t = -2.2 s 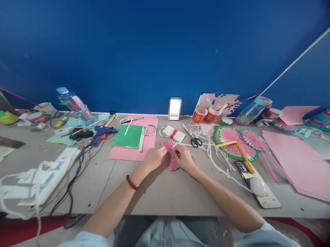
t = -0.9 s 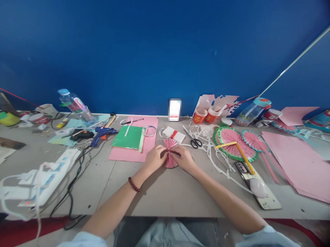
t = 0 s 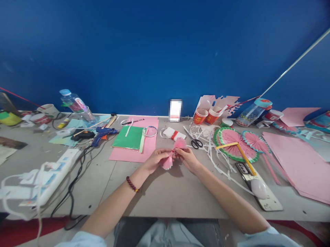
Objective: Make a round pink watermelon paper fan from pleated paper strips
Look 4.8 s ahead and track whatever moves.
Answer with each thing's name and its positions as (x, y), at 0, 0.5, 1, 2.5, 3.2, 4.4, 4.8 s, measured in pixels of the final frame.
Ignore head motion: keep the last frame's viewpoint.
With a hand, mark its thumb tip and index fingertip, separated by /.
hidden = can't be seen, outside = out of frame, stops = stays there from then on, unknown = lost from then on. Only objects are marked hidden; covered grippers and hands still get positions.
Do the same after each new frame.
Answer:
left hand: (171, 153)/(174, 153) (174, 155)/(170, 159) (173, 152)/(174, 156) (167, 147)/(165, 144) (169, 150)/(167, 148) (168, 149)/(166, 149) (165, 145)/(163, 145)

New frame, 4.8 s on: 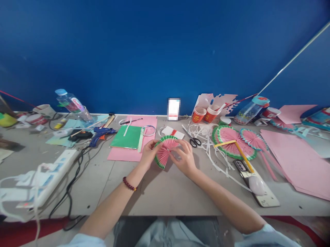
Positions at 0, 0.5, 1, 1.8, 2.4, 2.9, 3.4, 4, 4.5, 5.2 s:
pink pleated paper fan with green rim: (167, 150) (168, 151) (170, 152) (166, 157) (166, 158) (170, 157) (171, 155) (172, 157) stops
left hand: (163, 144)/(162, 144) (165, 146)/(164, 145) (164, 145)/(166, 146) (165, 146)/(163, 145) (165, 147)/(165, 147) (166, 147)/(166, 148) (167, 148)/(168, 150) (168, 150)/(168, 151) (169, 152)/(170, 152) (168, 151)/(168, 148)
right hand: (172, 153)/(170, 150) (173, 150)/(171, 149) (173, 151)/(170, 150) (169, 157)/(166, 158) (168, 156)/(165, 156) (172, 154)/(171, 155) (174, 153)/(172, 154) (176, 148)/(174, 146) (177, 149)/(176, 149) (173, 151)/(172, 152)

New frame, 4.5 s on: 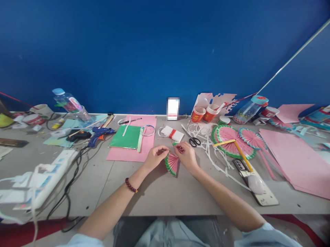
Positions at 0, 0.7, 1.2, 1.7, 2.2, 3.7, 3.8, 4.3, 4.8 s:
pink pleated paper fan with green rim: (173, 158) (172, 158) (172, 154) (174, 153) (172, 151) stops
left hand: (169, 152)/(170, 152) (167, 150)/(167, 148) (165, 149)/(166, 148) (166, 150)/(169, 148) (165, 149)/(167, 149) stops

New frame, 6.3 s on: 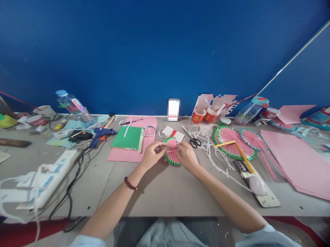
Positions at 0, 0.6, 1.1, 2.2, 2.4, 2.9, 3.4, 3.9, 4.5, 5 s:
roll of white double-sided tape: (150, 132) (150, 132) (147, 135) (173, 143) (172, 143) (155, 145) (168, 147) (169, 145) (174, 149) (172, 152)
left hand: (165, 149)/(167, 145) (153, 145)/(158, 140) (148, 142)/(151, 141) (164, 148)/(166, 147) (163, 146)/(164, 145) (162, 144)/(164, 142) (166, 147)/(168, 147) (166, 148)/(165, 139) (173, 157)/(176, 157) (172, 158)/(176, 154)
right hand: (178, 150)/(174, 149) (181, 150)/(174, 148) (181, 149)/(174, 148) (179, 149)/(183, 136) (183, 148)/(179, 140) (174, 154)/(170, 151) (169, 158)/(168, 157) (172, 157)/(172, 159) (183, 150)/(179, 149) (176, 154)/(173, 147)

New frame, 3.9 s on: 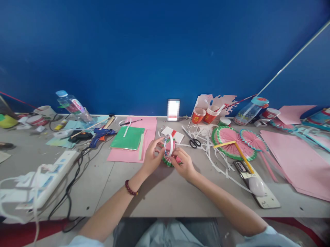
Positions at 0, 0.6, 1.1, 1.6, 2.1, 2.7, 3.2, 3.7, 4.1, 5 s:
roll of white double-sided tape: (169, 145) (174, 150) (171, 152) (171, 154) (164, 149) (162, 145) (154, 142) (153, 147) (154, 148) (156, 147)
left hand: (166, 149)/(164, 140) (172, 158)/(175, 157) (171, 158)/(175, 154) (171, 159)/(174, 158) (167, 151)/(171, 148) (163, 148)/(166, 147) (158, 149)/(161, 147) (158, 150)/(159, 154) (160, 148)/(162, 150) (160, 148)/(161, 150)
right hand: (171, 157)/(171, 159) (182, 151)/(179, 149) (176, 154)/(172, 147) (176, 151)/(173, 146) (177, 151)/(177, 150) (177, 152)/(175, 153) (175, 148)/(175, 149) (174, 150)/(174, 151) (175, 149)/(175, 150) (174, 156)/(169, 159)

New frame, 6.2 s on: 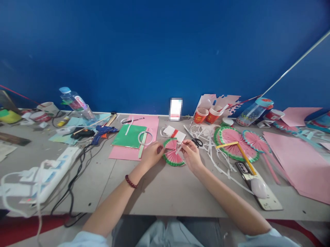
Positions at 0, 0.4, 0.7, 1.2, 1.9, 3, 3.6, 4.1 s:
pink pleated paper fan with green rim: (174, 152) (173, 152) (174, 155) (176, 157) (177, 157) (174, 156) (175, 166) (172, 165)
short white strip of tape backing: (180, 148) (179, 145) (179, 145) (177, 149) (184, 143) (193, 134) (180, 142) (178, 141)
left hand: (164, 150)/(163, 150) (162, 148)/(162, 147) (164, 145)/(163, 146) (169, 147)/(166, 143) (171, 156)/(172, 155) (169, 151)/(173, 148) (170, 152)/(168, 148) (169, 151)/(168, 150)
right hand: (182, 144)/(184, 143) (180, 146)/(181, 141) (178, 146)/(179, 138) (178, 147)/(178, 141) (185, 140)/(186, 135) (195, 134)/(197, 129) (179, 146)/(183, 133) (174, 154)/(180, 137)

